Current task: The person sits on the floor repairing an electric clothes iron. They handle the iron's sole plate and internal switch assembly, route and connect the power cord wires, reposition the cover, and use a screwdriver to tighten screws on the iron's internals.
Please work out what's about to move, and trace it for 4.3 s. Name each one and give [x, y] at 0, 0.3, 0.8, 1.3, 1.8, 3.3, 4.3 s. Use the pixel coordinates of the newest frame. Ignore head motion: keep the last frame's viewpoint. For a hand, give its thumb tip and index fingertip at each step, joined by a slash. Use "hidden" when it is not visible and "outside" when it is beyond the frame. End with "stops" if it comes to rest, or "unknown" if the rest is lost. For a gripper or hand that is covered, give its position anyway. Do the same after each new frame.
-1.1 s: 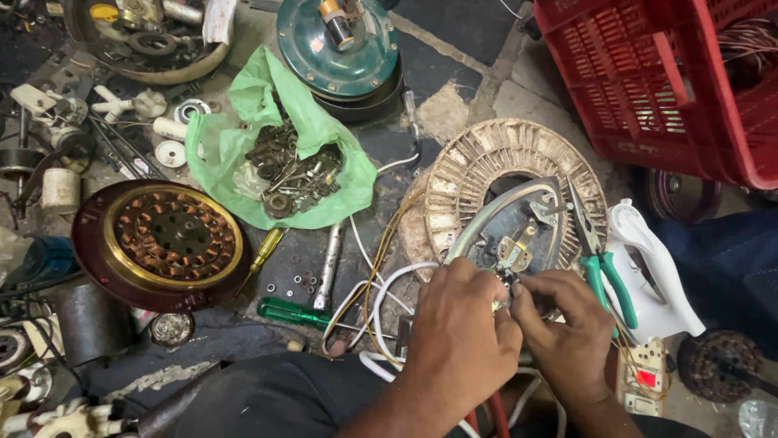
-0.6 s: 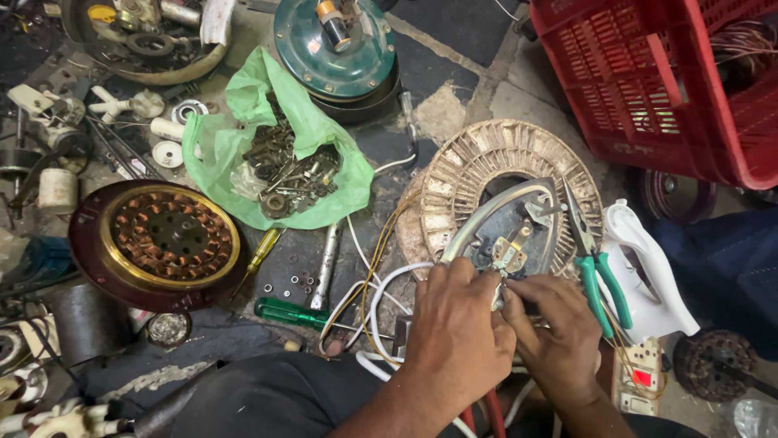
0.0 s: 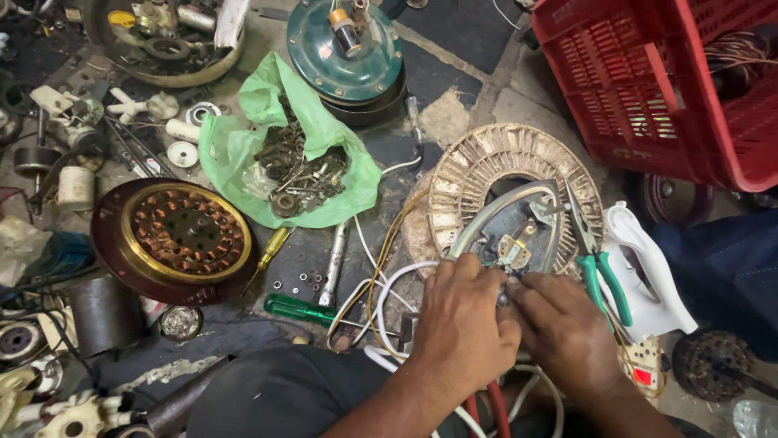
yellow tester screwdriver: [270, 251] [270, 251] [270, 251] [270, 251] [270, 251] [526, 365] [564, 301]
left hand: [503, 320]/[500, 281] [500, 325]/[499, 288] [495, 338]/[494, 286] [494, 324]/[482, 287] [493, 299]/[481, 283] [539, 418]/[527, 420] [515, 317]/[459, 256]
right hand: [512, 314]/[513, 285] [508, 321]/[511, 290] [505, 305]/[509, 302] [503, 291]/[505, 283] [500, 285]/[508, 275] [550, 397]/[540, 351] [589, 319]/[616, 288]

